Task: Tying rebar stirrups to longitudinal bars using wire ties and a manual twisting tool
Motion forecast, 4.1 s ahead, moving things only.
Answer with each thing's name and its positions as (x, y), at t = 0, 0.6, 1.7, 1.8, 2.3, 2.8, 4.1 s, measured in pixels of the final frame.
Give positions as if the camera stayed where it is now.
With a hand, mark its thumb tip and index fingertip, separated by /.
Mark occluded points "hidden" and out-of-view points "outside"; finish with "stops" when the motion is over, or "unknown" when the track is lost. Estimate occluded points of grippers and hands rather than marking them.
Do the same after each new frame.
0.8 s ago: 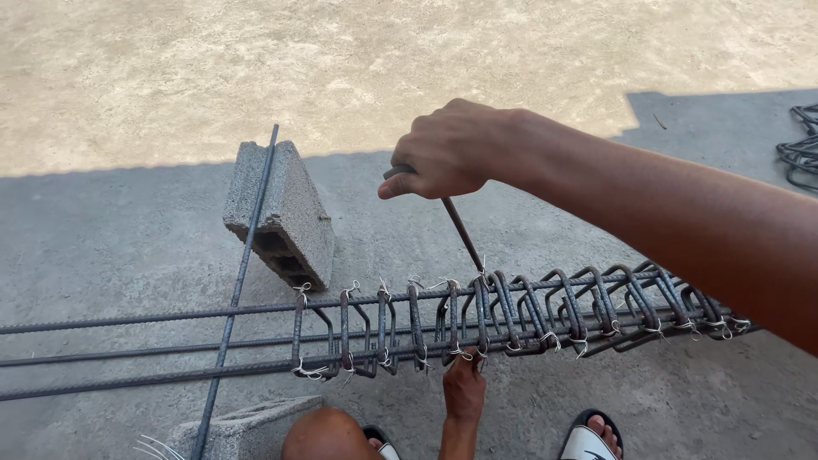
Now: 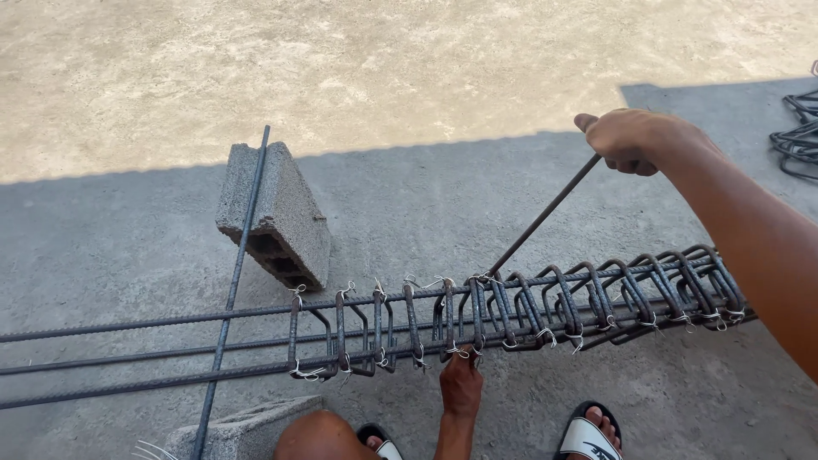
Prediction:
T-handled metal wire twisting tool: (562, 195) (584, 227) (610, 238) (606, 237) (604, 255) (587, 244) (587, 338)
left hand: (474, 358)/(476, 346) (471, 364)/(476, 359) (477, 363)/(481, 370) (479, 363)/(479, 368) (471, 370)/(477, 363) (466, 372)/(474, 353) outside
right hand: (586, 127)/(589, 119) (690, 181)/(625, 161) (687, 239)/(656, 213) (691, 267)/(665, 207) (654, 262)/(673, 242) (625, 203)/(656, 224) (633, 367)/(626, 355)

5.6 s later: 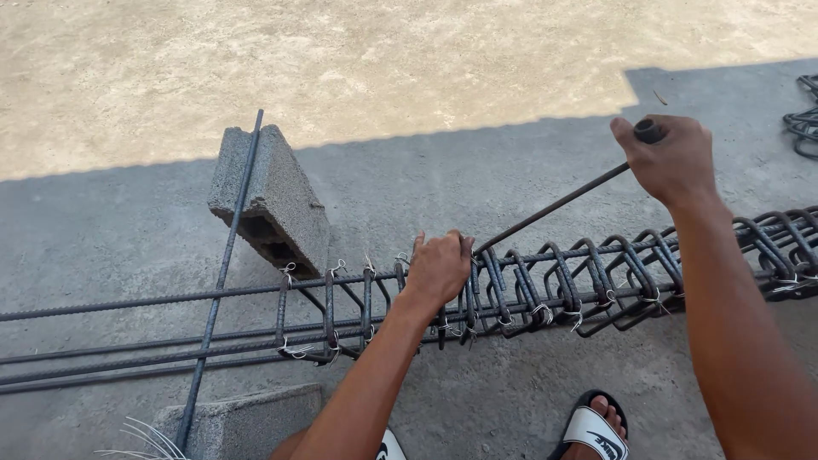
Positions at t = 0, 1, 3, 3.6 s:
T-handled metal wire twisting tool: (573, 195) (574, 176) (790, 355) (784, 363)
left hand: (471, 241)/(458, 255) (477, 249)/(472, 267) (488, 294)/(488, 275) (511, 286)/(520, 263)
right hand: (615, 132)/(631, 169) (598, 110)/(616, 130) outside outside

